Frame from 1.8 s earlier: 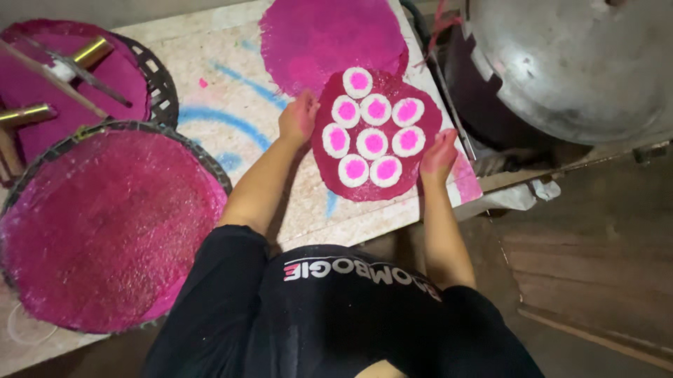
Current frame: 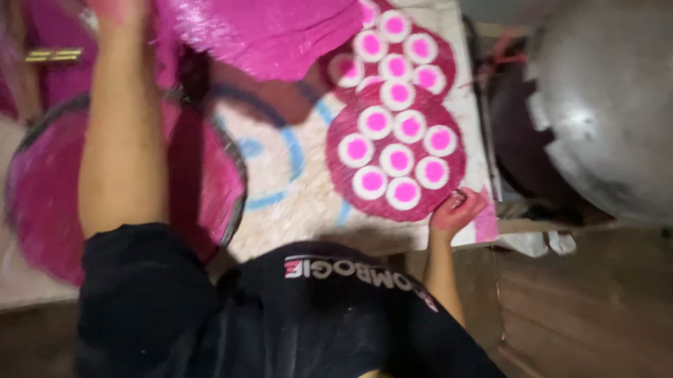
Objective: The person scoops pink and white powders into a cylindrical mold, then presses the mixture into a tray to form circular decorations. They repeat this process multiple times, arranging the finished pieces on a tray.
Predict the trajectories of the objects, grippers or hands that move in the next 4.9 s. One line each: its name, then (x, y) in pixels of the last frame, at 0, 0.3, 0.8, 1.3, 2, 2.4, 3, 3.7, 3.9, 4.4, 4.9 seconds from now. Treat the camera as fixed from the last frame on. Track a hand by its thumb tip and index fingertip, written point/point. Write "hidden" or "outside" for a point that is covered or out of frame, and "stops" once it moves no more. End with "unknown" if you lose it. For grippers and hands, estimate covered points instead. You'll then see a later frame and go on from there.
bright pink round mat: (268, 26) (152, 144) (136, 179) (120, 167) stops
thin white ring: (6, 272) (6, 272) (6, 272) outside (32, 206) (39, 205) (52, 202) stops
pink-stained wooden press with brass cylinder: (32, 61) (32, 61) (32, 61) (32, 61) (7, 139) outside outside outside outside outside outside
left hand: outside (19, 158)/outside (41, 192)/(22, 186) outside (7, 243)/outside outside outside outside outside outside outside
right hand: (457, 197)/(460, 189) (440, 188)/(441, 183) (309, 159)/(305, 149) (48, 55)/(37, 36) (107, 35)/(119, 24) (29, 246)/(9, 200) outside outside outside outside outside

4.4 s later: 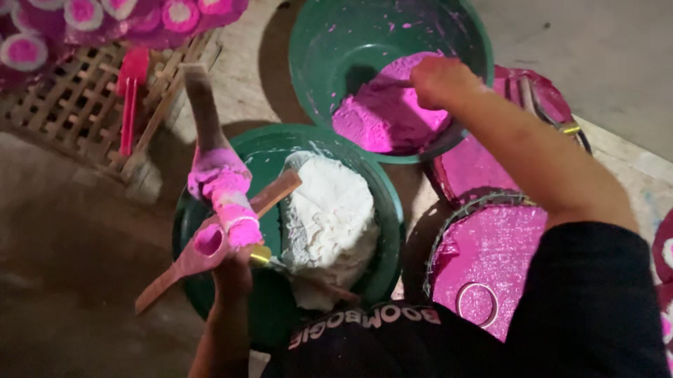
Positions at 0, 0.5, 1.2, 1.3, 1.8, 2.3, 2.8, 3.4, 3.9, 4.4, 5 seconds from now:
pink-stained wooden press with brass cylinder: (221, 226) (214, 232) (313, 278) (321, 274) (283, 267) (276, 258) (301, 259) (243, 208) (229, 189) (372, 282) outside
long wooden spatula with pink dough: (403, 106) (383, 116) (452, 205) (450, 227) (427, 269) (422, 285) (414, 295) (327, 292) (337, 239) (504, 187) hidden
left hand: (247, 241)/(250, 231) (244, 244)/(245, 232) (340, 269)/(339, 218) (304, 238)/(332, 211) (305, 254)/(306, 231) (308, 244)/(298, 203) (328, 244)/(319, 207) (263, 196)/(245, 174) (261, 173)/(187, 149) (342, 305)/(379, 282) outside/(462, 376)
right hand: (430, 93)/(425, 87) (406, 130)/(394, 123) (495, 219)/(465, 196) (451, 244)/(420, 217) (471, 296)/(433, 273) (436, 300)/(412, 280) (367, 301)/(335, 276) (365, 298)/(338, 280) (376, 248)/(363, 236) (445, 236)/(431, 172) outside

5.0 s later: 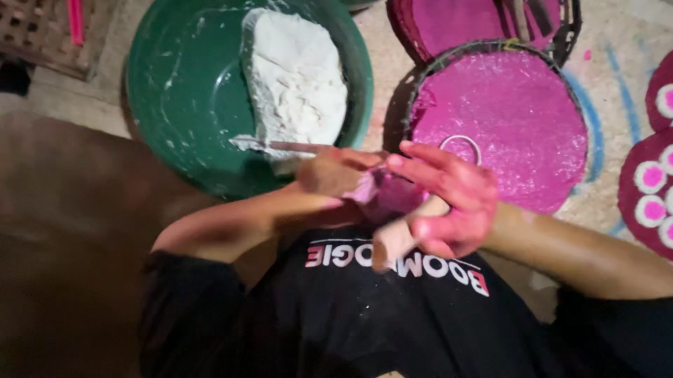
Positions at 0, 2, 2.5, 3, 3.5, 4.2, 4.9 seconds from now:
round dark-rimmed tray lined with red mats: (497, 126) (497, 126) (497, 126) (497, 126) (497, 126) (496, 153) (563, 161)
thin white ring: (460, 154) (460, 154) (460, 154) (460, 154) (471, 171) (471, 128) (490, 153)
pink-stained wooden press with brass cylinder: (384, 197) (508, 159) (524, 150) (521, 161) outside outside outside
right hand: (420, 229)/(420, 204) (559, 179)/(537, 186) (562, 172)/(549, 183) (560, 176)/(553, 202) outside/(659, 195) outside/(632, 223) outside/(625, 211)

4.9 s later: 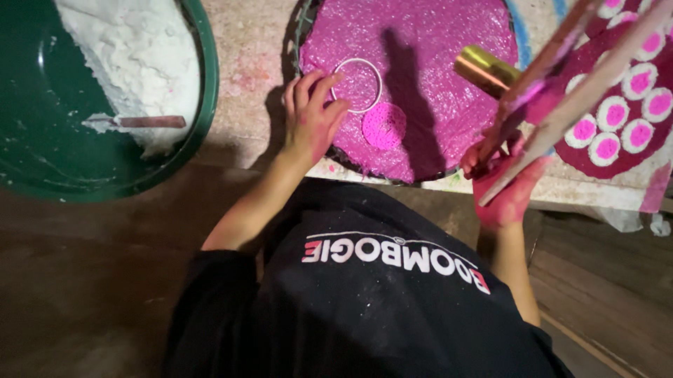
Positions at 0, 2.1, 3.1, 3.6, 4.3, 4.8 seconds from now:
thin white ring: (356, 85) (357, 93) (356, 91) (351, 96) (344, 10) (344, 10)
pink-stained wooden press with brass cylinder: (542, 100) (395, 47) (483, 79) (512, 106) (429, 198) (363, 284)
right hand: (552, 164)/(490, 139) (426, 67)/(430, 86) (495, 128)/(460, 121) (512, 154)/(473, 142) (470, 256)/(501, 202) (444, 274)/(447, 242)

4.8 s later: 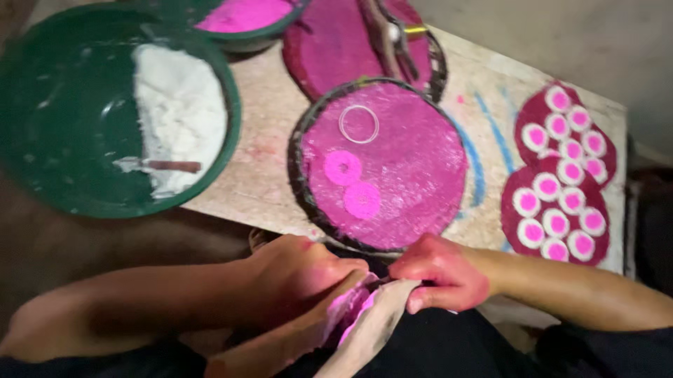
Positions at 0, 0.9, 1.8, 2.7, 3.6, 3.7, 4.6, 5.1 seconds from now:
pink-stained wooden press with brass cylinder: (355, 313) outside outside (168, 40) (66, 3) outside outside (163, 40)
long wooden spatula with pink dough: hidden outside (213, 10) outside outside outside (176, 28) (193, 22)
left hand: (351, 304)/(349, 283) (121, 8)/(126, 6) outside (181, 49)/(171, 2) outside outside outside (158, 91)/(192, 73)
right hand: (411, 306)/(417, 293) outside (224, 29)/(218, 19) (232, 14)/(234, 10) (192, 18)/outside (174, 22)/outside (207, 54)/(197, 40) outside

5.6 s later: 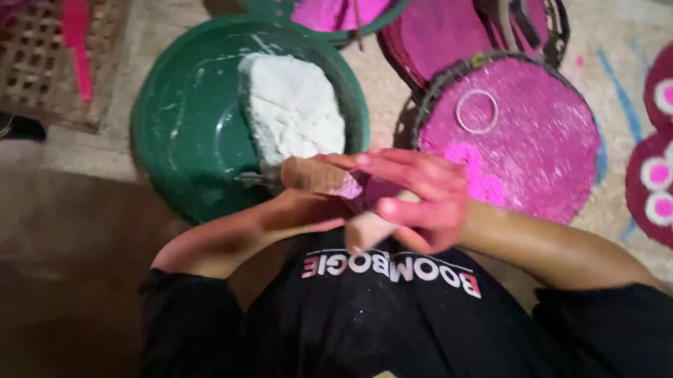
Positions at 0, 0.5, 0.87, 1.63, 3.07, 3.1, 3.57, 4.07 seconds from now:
round dark-rimmed tray lined with red mats: (505, 140) (505, 140) (506, 142) (558, 143) stops
thin white ring: (476, 111) (476, 111) (476, 111) (464, 144) (468, 157) stops
pink-stained wooden press with brass cylinder: (370, 197) (486, 146) outside (649, 144) (513, 134) (513, 133) (491, 140) (527, 110)
left hand: (357, 213)/(377, 180) (436, 162)/(455, 131) (436, 124)/(430, 110) (452, 175)/(458, 161) (421, 92)/(447, 100) (421, 92)/(447, 100) unknown
right hand: (385, 217)/(377, 195) (503, 221)/(474, 192) (641, 235)/(630, 193) (613, 205)/(590, 166) (545, 147)/(550, 172) (544, 147)/(545, 167) (526, 154)/(516, 170) (565, 125)/(550, 138)

